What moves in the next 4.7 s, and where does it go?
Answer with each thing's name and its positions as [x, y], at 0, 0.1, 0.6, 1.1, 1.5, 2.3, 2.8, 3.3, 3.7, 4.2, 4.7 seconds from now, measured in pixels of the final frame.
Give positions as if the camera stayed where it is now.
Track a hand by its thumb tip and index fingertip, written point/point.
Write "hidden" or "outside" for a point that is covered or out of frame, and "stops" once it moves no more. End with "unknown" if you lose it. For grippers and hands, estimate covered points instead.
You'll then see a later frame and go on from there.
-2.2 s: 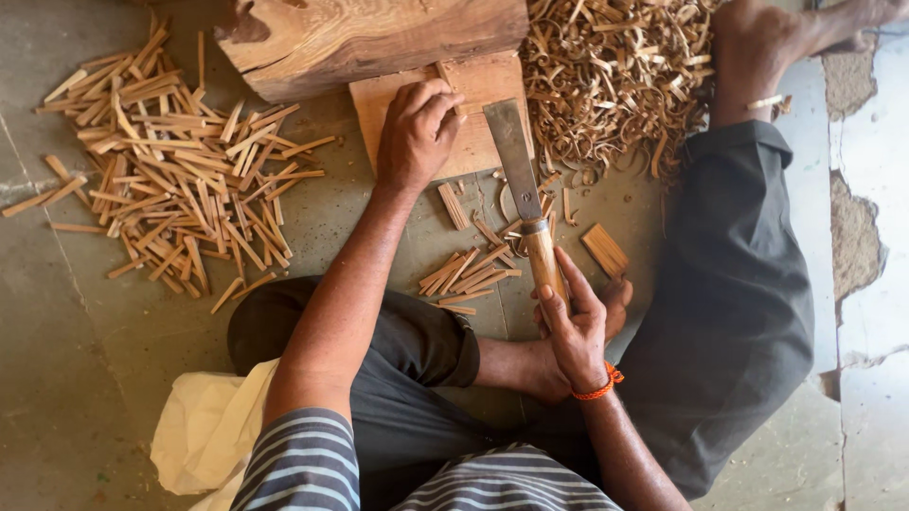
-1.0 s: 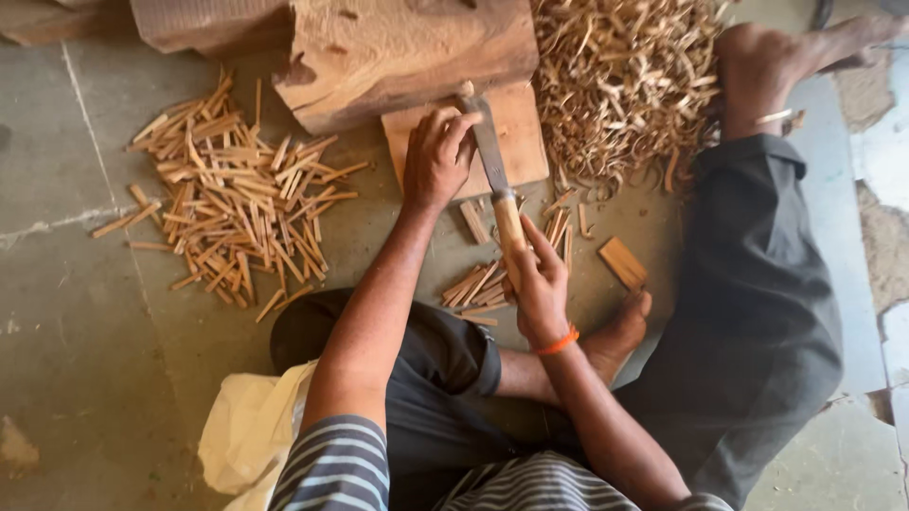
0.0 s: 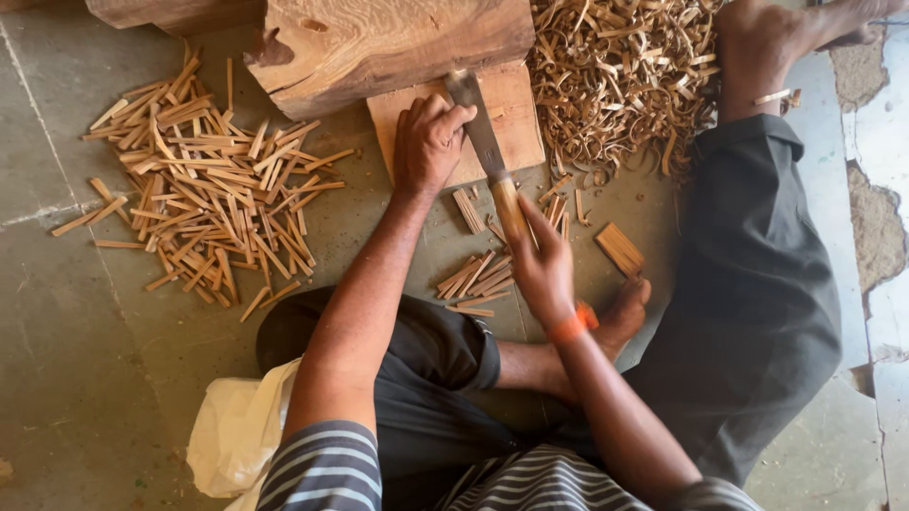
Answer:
wide chisel with wooden handle: [498, 176] [493, 172] [495, 178] [527, 216] [519, 219] [504, 208] [506, 196] [551, 189] [537, 211] [520, 218] [515, 193]
left hand: [462, 126]/[469, 117] [458, 125]/[467, 113] [461, 124]/[465, 115] [471, 128]/[462, 111] [465, 127]/[468, 110] [463, 112]/[468, 105] [468, 124]/[472, 116] [475, 130]/[468, 111] [475, 128]/[468, 103] [464, 123]/[471, 98] [472, 129]/[483, 123]
right hand: [515, 227]/[524, 195] [504, 221]/[514, 189] [508, 229]/[515, 197] [540, 278]/[550, 242] [531, 282]/[542, 243] [513, 265]/[524, 225] [515, 254]/[526, 220] [556, 252]/[566, 218] [546, 271]/[556, 235] [534, 279]/[543, 241] [531, 247]/[539, 211]

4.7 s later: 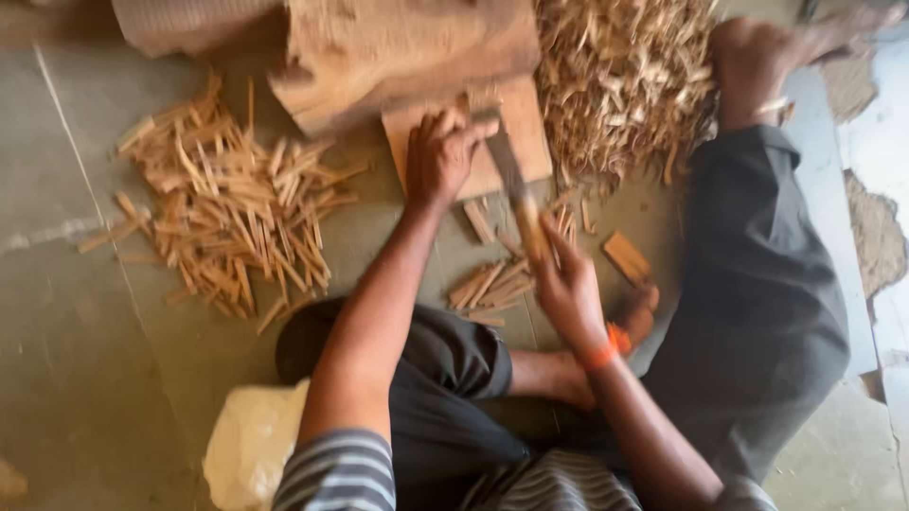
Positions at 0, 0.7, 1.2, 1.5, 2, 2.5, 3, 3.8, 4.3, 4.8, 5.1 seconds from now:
wide chisel with wooden handle: [521, 200] [551, 195] [511, 199] [501, 181] [569, 229] [561, 239] [556, 235] [547, 232] [545, 211] [512, 233] [487, 181]
thin wooden stick: hidden hidden hidden hidden [418, 227] [441, 224] [471, 95] [454, 112] [454, 108] [448, 111] hidden
left hand: [477, 140]/[488, 133] [474, 139]/[469, 124] [467, 137]/[473, 120] [456, 137]/[458, 108] [380, 202]/[377, 197] [438, 229]/[437, 220] [470, 124]/[472, 106] [470, 151]/[461, 119] [466, 153]/[464, 121] [452, 142]/[463, 127] [459, 146]/[469, 138]
right hand: [538, 252]/[545, 217] [558, 252]/[569, 219] [527, 253]/[533, 219] [521, 232]/[527, 201] [585, 281]/[585, 250] [574, 292]/[576, 258] [570, 287]/[572, 254] [560, 291]/[565, 253] [559, 267]/[565, 231] [528, 291]/[536, 256] [499, 231]/[509, 199]

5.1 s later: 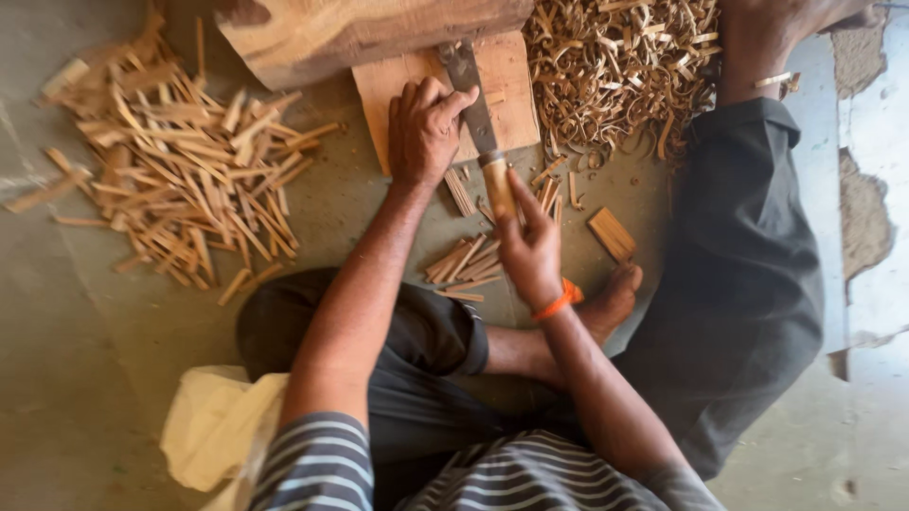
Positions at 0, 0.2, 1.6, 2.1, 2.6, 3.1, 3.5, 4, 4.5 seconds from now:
wide chisel with wooden handle: [490, 156] [503, 198] [527, 206] [500, 158] [496, 153] [552, 212] [558, 224] [563, 187] [558, 191]
thin wooden stick: hidden hidden [457, 65] [453, 66] [449, 67] [460, 67] [383, 168] hidden hidden
left hand: [460, 114]/[472, 106] [462, 118]/[473, 112] [466, 111]/[465, 80] [472, 111]/[473, 104] [467, 112]/[467, 98] [452, 105]/[447, 91] [359, 221]/[347, 206] [396, 263]/[393, 254] [420, 215]/[419, 191]
right hand: [500, 211]/[512, 176] [511, 253]/[521, 218] [542, 267]/[548, 229] [512, 217]/[521, 178] [501, 201]/[515, 161] [559, 269]/[566, 234] [554, 279]/[569, 237] [593, 232]/[585, 209] [589, 233]/[579, 210]

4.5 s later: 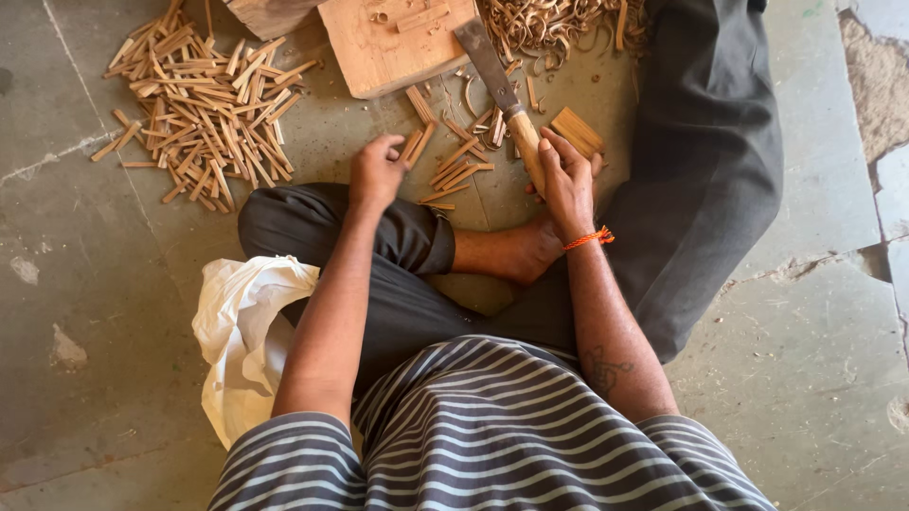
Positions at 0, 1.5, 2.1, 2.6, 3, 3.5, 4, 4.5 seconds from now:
wide chisel with wooden handle: [513, 111] [510, 115] [513, 121] [516, 123] [517, 125] [512, 119] [481, 121] [459, 104]
thin wooden stick: [411, 146] [420, 125] [416, 129] [416, 102] [416, 46] [435, 26] [428, 30] hidden
left hand: [405, 162]/[401, 140] [410, 123]/[415, 120] [408, 126]/[402, 112] [421, 122]/[396, 85] [432, 81]/[419, 42] [447, 74]/[436, 29] [440, 68]/[423, 23] [425, 60]/[424, 26]
right hand: [546, 145]/[541, 131] [534, 151]/[531, 138] [529, 159]/[535, 143] [529, 167]/[539, 146] [530, 170]/[542, 145] [520, 172]/[537, 144] [489, 169]/[506, 142] [474, 156]/[486, 130]

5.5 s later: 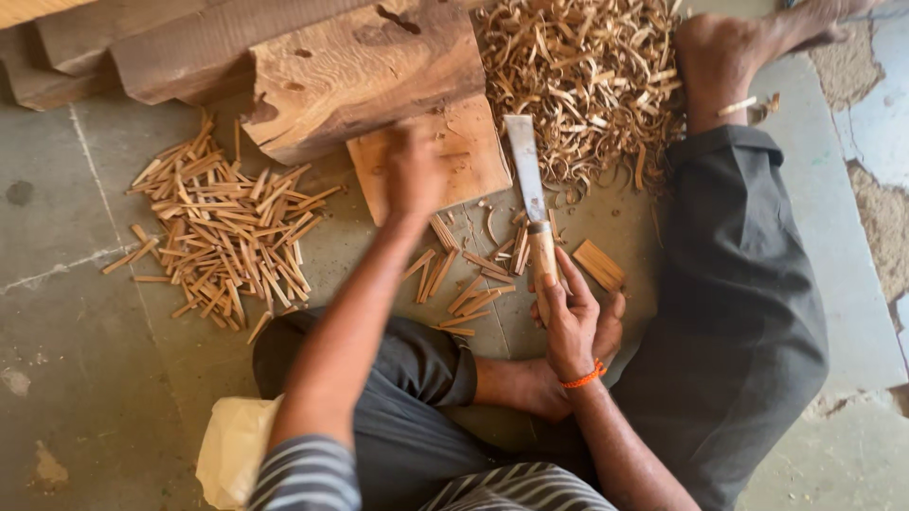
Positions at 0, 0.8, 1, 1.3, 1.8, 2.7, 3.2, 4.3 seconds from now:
wide chisel with wooden handle: [538, 224] [582, 217] [598, 224] [723, 239] [666, 240] [529, 252] [527, 255] [458, 225]
thin wooden stick: hidden hidden hidden [550, 175] [503, 168] [417, 156] [417, 166] hidden
left hand: [428, 142]/[426, 135] [418, 154]/[410, 149] [513, 139]/[511, 131] [526, 172]/[527, 162] [540, 172]/[535, 178] [444, 187]/[427, 168] [442, 192]/[426, 160] [431, 184]/[433, 172]
right hand: [550, 280]/[555, 250] [582, 273]/[592, 246] [597, 280]/[609, 251] [708, 306]/[729, 270] [658, 303]/[674, 270] [552, 303]/[558, 272] [544, 308]/[553, 275] [475, 269]/[480, 236]

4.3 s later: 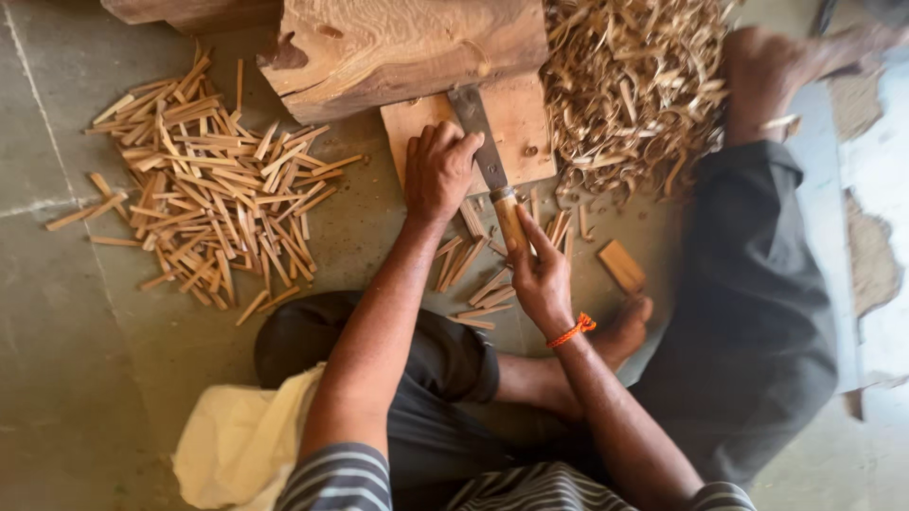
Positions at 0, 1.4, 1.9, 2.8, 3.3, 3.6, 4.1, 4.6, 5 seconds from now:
wide chisel with wooden handle: [501, 193] [525, 229] [500, 205] [574, 220] [592, 217] [588, 213] [606, 218] [591, 211] [586, 217]
thin wooden stick: [446, 247] [446, 247] [446, 247] [446, 247] [449, 236] [462, 242] [489, 256] [489, 256] [506, 248]
left hand: [471, 143]/[480, 130] [467, 132]/[476, 130] [462, 128]/[470, 125] [338, 196]/[325, 181] [426, 214]/[417, 199] [443, 196]/[439, 193] [324, 164]/[325, 165] [444, 231]/[442, 214] [446, 229]/[437, 203]
right hand: [513, 242]/[521, 209] [540, 292]/[548, 254] [514, 257]/[525, 218] [610, 262]/[604, 236] [610, 260]/[606, 232] [602, 261]/[603, 231] [616, 264]/[615, 234] [604, 255]/[602, 225] [598, 264]/[598, 234]

